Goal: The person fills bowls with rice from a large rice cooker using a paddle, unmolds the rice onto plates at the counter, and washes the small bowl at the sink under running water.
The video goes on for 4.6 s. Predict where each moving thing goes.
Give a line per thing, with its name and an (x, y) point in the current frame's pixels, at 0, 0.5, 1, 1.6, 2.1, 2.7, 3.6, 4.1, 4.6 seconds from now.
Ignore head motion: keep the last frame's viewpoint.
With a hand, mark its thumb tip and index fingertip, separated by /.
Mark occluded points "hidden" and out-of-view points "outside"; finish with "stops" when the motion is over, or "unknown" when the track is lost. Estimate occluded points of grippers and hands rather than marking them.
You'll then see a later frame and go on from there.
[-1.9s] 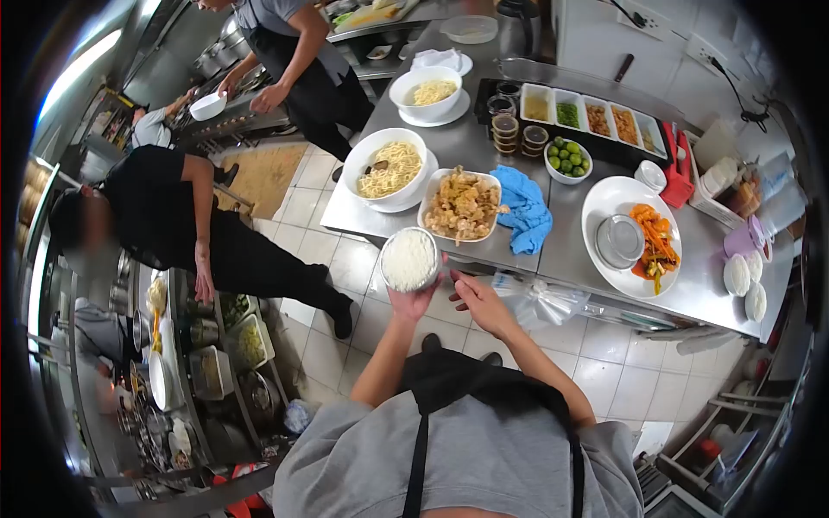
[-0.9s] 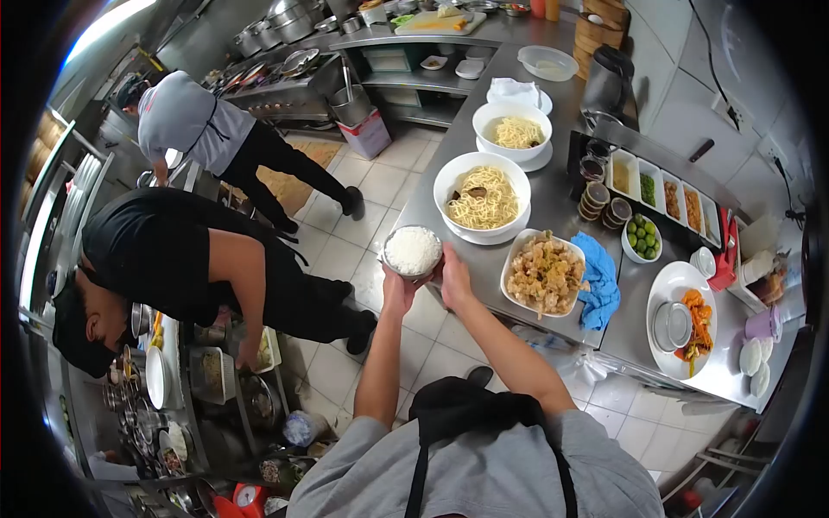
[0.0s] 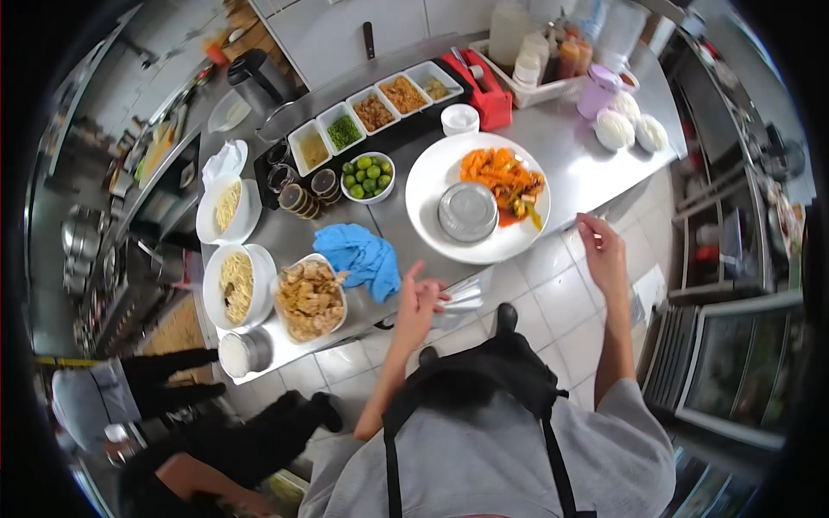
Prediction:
small metal rice mold bowl: (468, 211) (464, 206) (467, 151) (519, 137) (594, 140) (728, 227) (744, 154) (749, 159) (751, 154)
round metal mold insert disc: hidden hidden (477, 200) (486, 183) (663, 140) (766, 212) hidden hidden hidden
left hand: (430, 284)/(420, 266) (420, 235)/(406, 222) (477, 232)/(477, 223) (490, 211)/(484, 202) (665, 161)/(658, 157) (763, 210)/(762, 204) (711, 150)/(706, 145) (702, 163)/(692, 158) (699, 161)/(690, 158)
right hand: (576, 228)/(573, 220) (473, 229)/(473, 222) (495, 144)/(490, 143) (555, 138)/(537, 138) (637, 153)/(622, 149) (744, 237)/(736, 224) (748, 159)/(747, 160) (753, 165)/(751, 165) (753, 158)/(751, 161)

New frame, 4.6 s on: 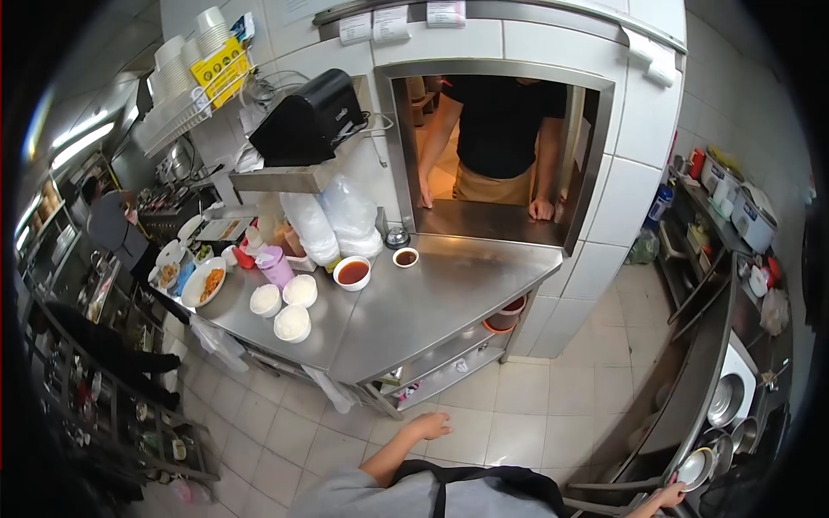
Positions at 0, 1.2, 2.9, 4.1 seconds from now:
small metal rice mold bowl: (696, 469) (678, 327) (754, 385) (755, 373)
left hand: (451, 431)/(448, 419) (651, 324)/(642, 321) (760, 378)/(757, 386) (760, 379)/(756, 385)
right hand: (687, 478)/(683, 481) (673, 338)/(672, 336) (755, 350)/(755, 354) (770, 388)/(771, 391)

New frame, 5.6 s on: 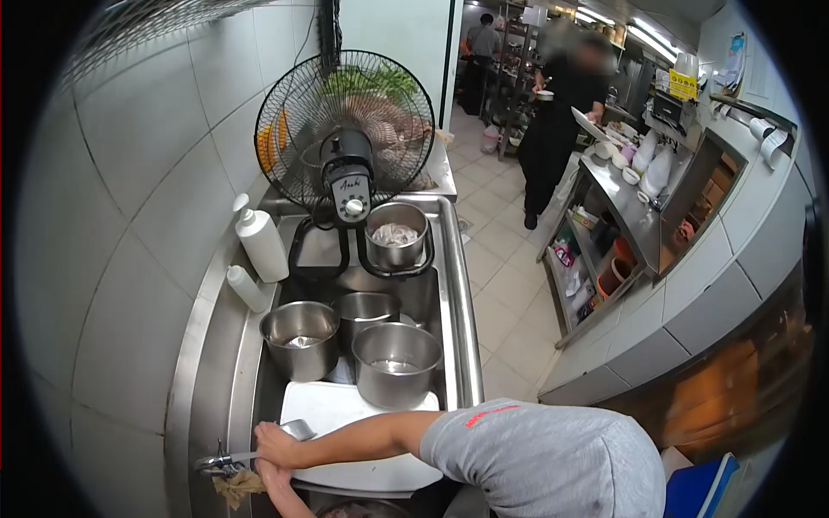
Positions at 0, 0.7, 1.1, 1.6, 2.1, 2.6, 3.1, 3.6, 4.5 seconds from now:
small metal rice mold bowl: (285, 453) (299, 448) (295, 458) (301, 452) (293, 442) (297, 433) (311, 460) (298, 453) (279, 445)
left hand: (263, 441)/(270, 439) (273, 445)/(266, 437) (277, 446)/(275, 442) (283, 450)/(270, 441) (276, 445)/(269, 439) (281, 438)/(276, 439) (292, 441)/(288, 446) (271, 458)/(281, 461) (267, 458)/(260, 460)
right hand: (268, 452)/(271, 447) (269, 443)/(266, 435) (282, 444)/(277, 440) (284, 431)/(286, 424) (356, 473)/(345, 479) (310, 421)/(303, 415) (304, 445)/(304, 441) (285, 443)/(288, 439) (265, 457)/(259, 449)

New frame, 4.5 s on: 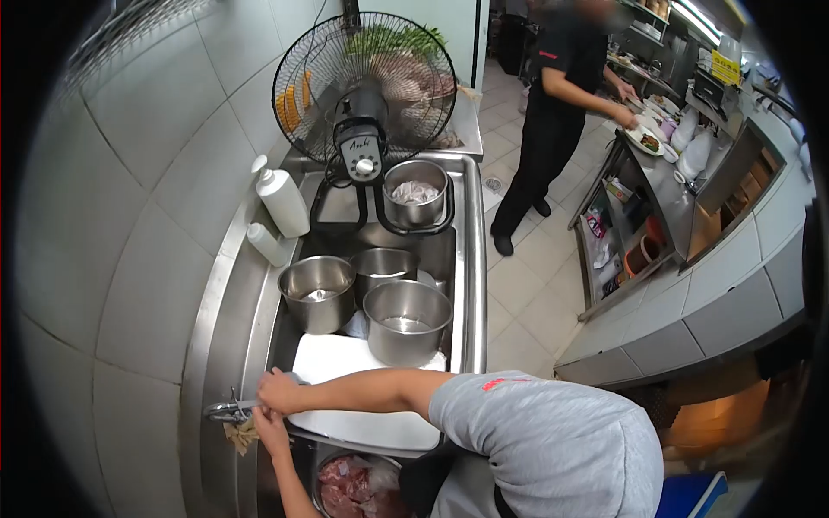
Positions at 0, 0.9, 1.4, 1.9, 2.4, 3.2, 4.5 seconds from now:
small metal rice mold bowl: (285, 395) (306, 421) (311, 412) (310, 409) (309, 390) hidden (592, 196)
round metal mold insert disc: hidden hidden hidden hidden (304, 381) (308, 352) hidden
left hand: (272, 407)/(267, 408) (295, 417)/(288, 404) (298, 410)/(296, 402) (289, 399)/(289, 395) (286, 383)/(279, 376) (324, 427)/(282, 419) (586, 196)/(581, 191)
right hand: (271, 405)/(267, 398) (290, 413)/(287, 406) (264, 377)/(262, 386) (219, 395)/(222, 398) (310, 381)/(311, 373) (313, 338)/(305, 333) (611, 206)/(616, 213)

